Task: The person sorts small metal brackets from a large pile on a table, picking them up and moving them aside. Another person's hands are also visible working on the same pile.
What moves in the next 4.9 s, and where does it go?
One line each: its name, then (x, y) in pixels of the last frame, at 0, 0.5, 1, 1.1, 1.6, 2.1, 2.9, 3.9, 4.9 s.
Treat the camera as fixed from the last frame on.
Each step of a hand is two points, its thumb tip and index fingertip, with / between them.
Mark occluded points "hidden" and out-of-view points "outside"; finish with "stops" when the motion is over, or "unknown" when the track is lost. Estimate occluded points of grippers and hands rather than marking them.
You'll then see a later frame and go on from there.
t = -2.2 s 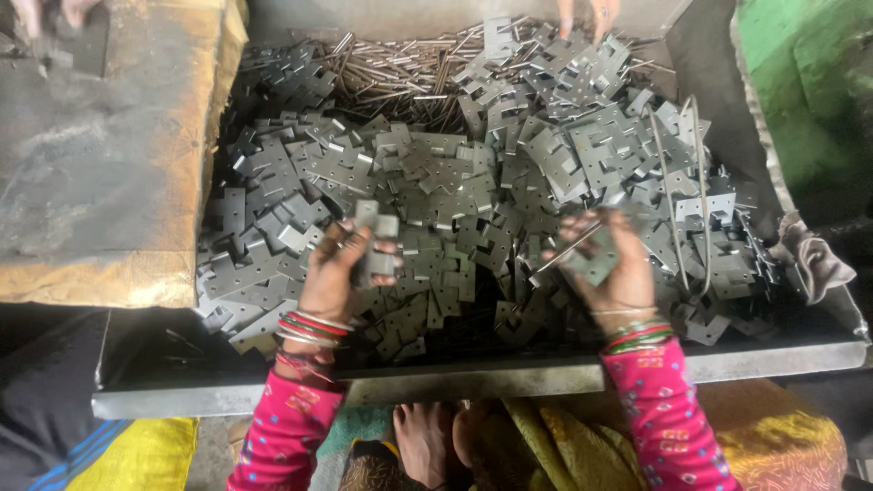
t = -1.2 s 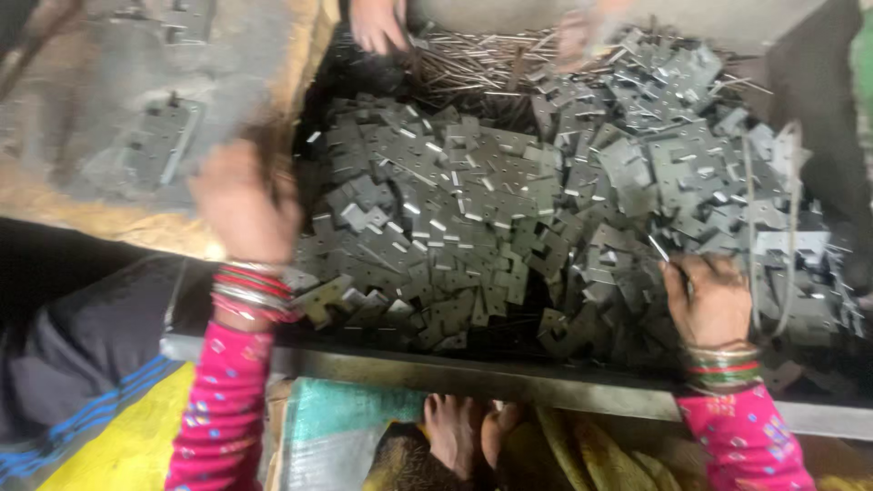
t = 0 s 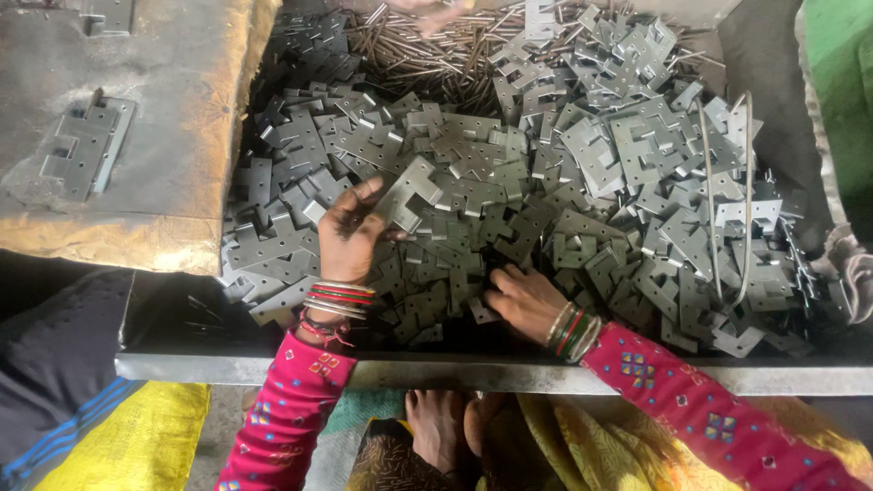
notched steel hinge leaf: (408, 194) (407, 200) (463, 245) (488, 281) (74, 120) (28, 154) stops
notched steel hinge leaf: (484, 308) (487, 296) (552, 282) (500, 272) (93, 123) (105, 149) stops
notched steel hinge leaf: hidden hidden hidden hidden hidden hidden (406, 257) (387, 259) (422, 243)
notched steel hinge leaf: hidden hidden hidden hidden hidden (618, 239) hidden hidden (464, 281)
left hand: (379, 217)/(383, 183) (380, 227)/(395, 193) (479, 266)/(472, 233) (492, 307)/(487, 252) (71, 154)/(71, 138) (453, 286)/(452, 271) (375, 234)/(376, 241) (382, 255)/(386, 247) (406, 282)/(410, 248)
right hand: (504, 306)/(496, 298) (490, 309)/(491, 299) (546, 256)/(526, 243) (501, 263)/(488, 239) (570, 279)/(578, 244) (596, 255)/(608, 235) (497, 294)/(484, 285) (497, 329)/(502, 326) (475, 293)/(458, 268)

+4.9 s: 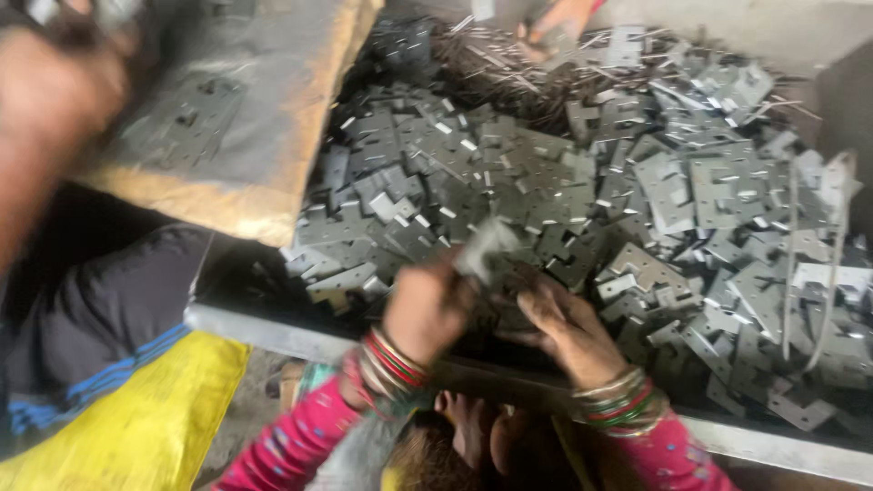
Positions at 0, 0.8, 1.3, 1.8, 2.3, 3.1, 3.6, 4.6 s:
notched steel hinge leaf: (487, 250) (196, 128) (196, 128) (196, 128) (196, 128) (196, 128) hidden hidden
notched steel hinge leaf: (516, 293) (220, 131) (220, 131) (220, 131) (220, 131) (220, 131) hidden hidden
notched steel hinge leaf: hidden hidden hidden hidden (476, 288) (473, 263) (509, 267) (207, 131)
notched steel hinge leaf: hidden hidden (660, 275) (595, 297) (559, 297) (639, 298) (504, 276) (230, 132)
left hand: (468, 285)/(476, 252) (477, 253)/(480, 236) (538, 318)/(535, 315) (542, 315)/(541, 310) (452, 271)/(475, 273) (460, 253)/(469, 237) (482, 296)/(489, 267) (471, 274)/(467, 259)
right hand: (534, 306)/(516, 279) (579, 334)/(571, 318) (657, 283)/(630, 286) (585, 309)/(593, 290) (571, 312)/(567, 291) (625, 277)/(612, 260) (553, 288)/(567, 271) (759, 259)/(775, 229)

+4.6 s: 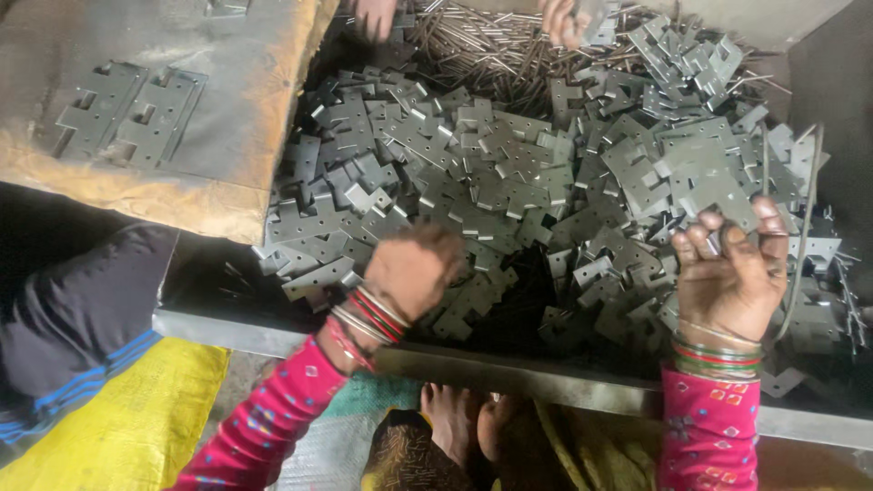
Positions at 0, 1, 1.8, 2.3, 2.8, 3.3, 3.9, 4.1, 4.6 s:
notched steel hinge leaf: hidden (484, 273) (445, 241) (450, 236) (350, 147) (136, 119) (136, 119) (136, 119) hidden
notched steel hinge leaf: (712, 198) hidden hidden (612, 256) (338, 156) (171, 123) (171, 123) (171, 123) hidden
notched steel hinge leaf: hidden hidden hidden hidden hidden (605, 248) (611, 254) (512, 289) (606, 270)
left hand: (451, 263)/(446, 248) (470, 265)/(476, 265) (444, 237)/(449, 235) (446, 235)/(455, 220) (330, 207)/(329, 169) (345, 209)/(333, 184) (473, 300)/(475, 289) (457, 304)/(459, 284) (411, 230)/(423, 216)
right hand: (737, 241)/(753, 211) (534, 295)/(520, 283) (516, 316)/(509, 308) (609, 229)/(601, 227) (592, 246)/(611, 223) (620, 256)/(637, 244) (581, 258)/(575, 251) (537, 299)/(520, 278) (602, 247)/(576, 233)

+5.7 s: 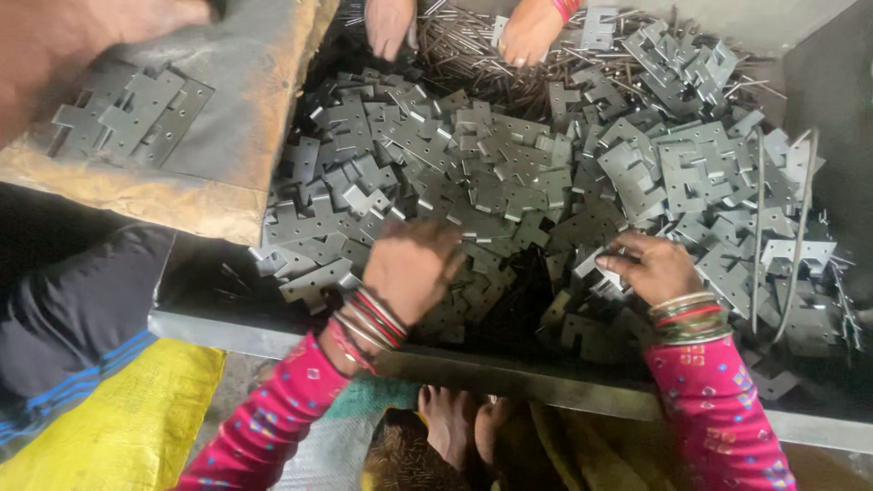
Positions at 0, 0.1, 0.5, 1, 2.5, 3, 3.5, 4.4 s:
notched steel hinge leaf: (603, 266) (615, 261) (739, 227) (517, 269) (505, 265) (188, 66) hidden hidden
notched steel hinge leaf: hidden hidden hidden hidden (495, 275) (168, 58) (45, 98) hidden
left hand: (450, 259)/(446, 243) (477, 288)/(475, 287) (494, 295)/(492, 293) (488, 298)/(485, 296) (501, 291)/(492, 256) (159, 106)/(151, 61) (212, 141)/(213, 120) (454, 309)/(449, 308)
right hand: (601, 262)/(612, 248) (632, 248)/(630, 243) (746, 252)/(739, 225) (534, 274)/(533, 267) (514, 262)/(502, 243) (559, 330)/(538, 310) (564, 311)/(547, 292) (547, 277)/(538, 266)

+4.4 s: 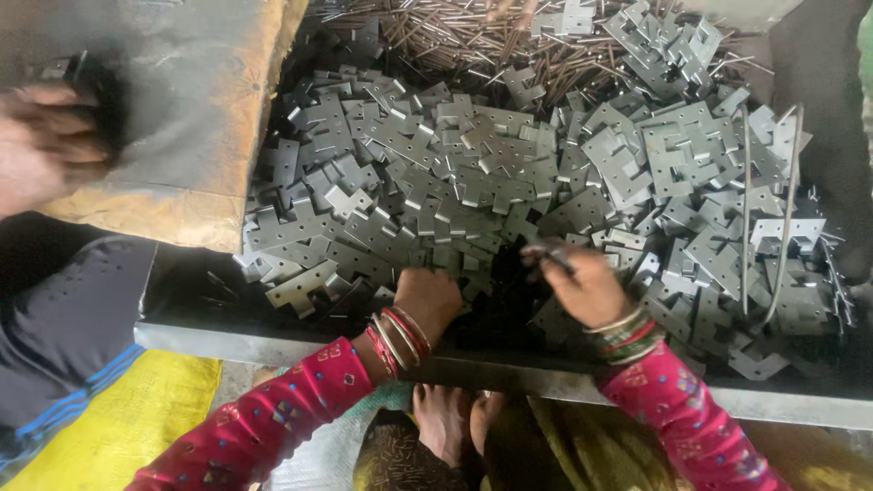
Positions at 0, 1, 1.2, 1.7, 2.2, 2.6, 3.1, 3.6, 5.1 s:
notched steel hinge leaf: hidden (478, 284) (457, 276) (439, 221) (466, 246) (75, 94) (115, 122) (115, 122) hidden
notched steel hinge leaf: (550, 255) (625, 223) (663, 233) (625, 249) (494, 265) (95, 92) (144, 128) (144, 128) hidden
thin steel hinge pin: hidden (543, 252) (645, 220) (607, 242) hidden hidden hidden hidden hidden
notched steel hinge leaf: hidden hidden hidden hidden hidden hidden (616, 235) (592, 270) (504, 274)
left hand: (445, 305)/(441, 304) (471, 303)/(471, 286) (453, 263)/(458, 241) (422, 244)/(413, 194) (455, 270)/(453, 239) (96, 124)/(75, 87) (452, 269)/(458, 252) (508, 299)/(508, 292) (500, 302)/(492, 248)
right hand: (536, 269)/(527, 258) (595, 242)/(592, 233) (684, 202)/(659, 200) (599, 240)/(583, 227) (498, 285)/(494, 261) (578, 294)/(596, 277) (669, 253)/(663, 218) (571, 279)/(573, 257) (512, 258)/(491, 241)

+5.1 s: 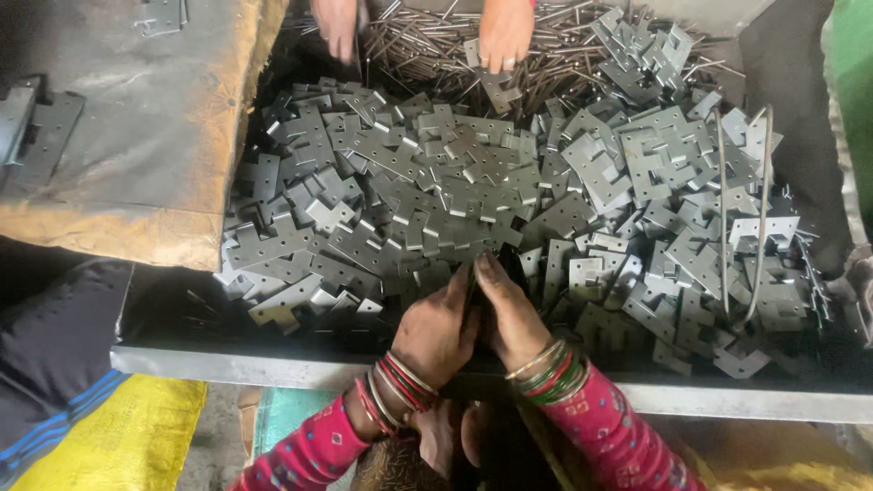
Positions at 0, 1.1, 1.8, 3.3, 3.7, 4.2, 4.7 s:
notched steel hinge leaf: (480, 280) (101, 148) (101, 148) hidden hidden hidden hidden
notched steel hinge leaf: (469, 289) (66, 145) (66, 145) hidden hidden hidden hidden
notched steel hinge leaf: hidden (571, 210) (476, 291) (122, 142) hidden hidden hidden
notched steel hinge leaf: hidden hidden (385, 234) (83, 150) hidden hidden hidden
notched steel hinge leaf: hidden hidden hidden hidden (590, 265) (481, 302) (522, 271)
left hand: (478, 308)/(468, 254) (456, 306)/(459, 292) (390, 248)/(393, 220) (230, 167)/(180, 131) (441, 304)/(451, 285) (440, 287)/(440, 280) (407, 238)/(405, 232)
right hand: (489, 263)/(469, 246) (627, 209)/(635, 210) (487, 303)/(489, 284) (523, 298)/(521, 272) (631, 230)/(631, 235) (493, 319)/(481, 288) (508, 292)/(506, 283)

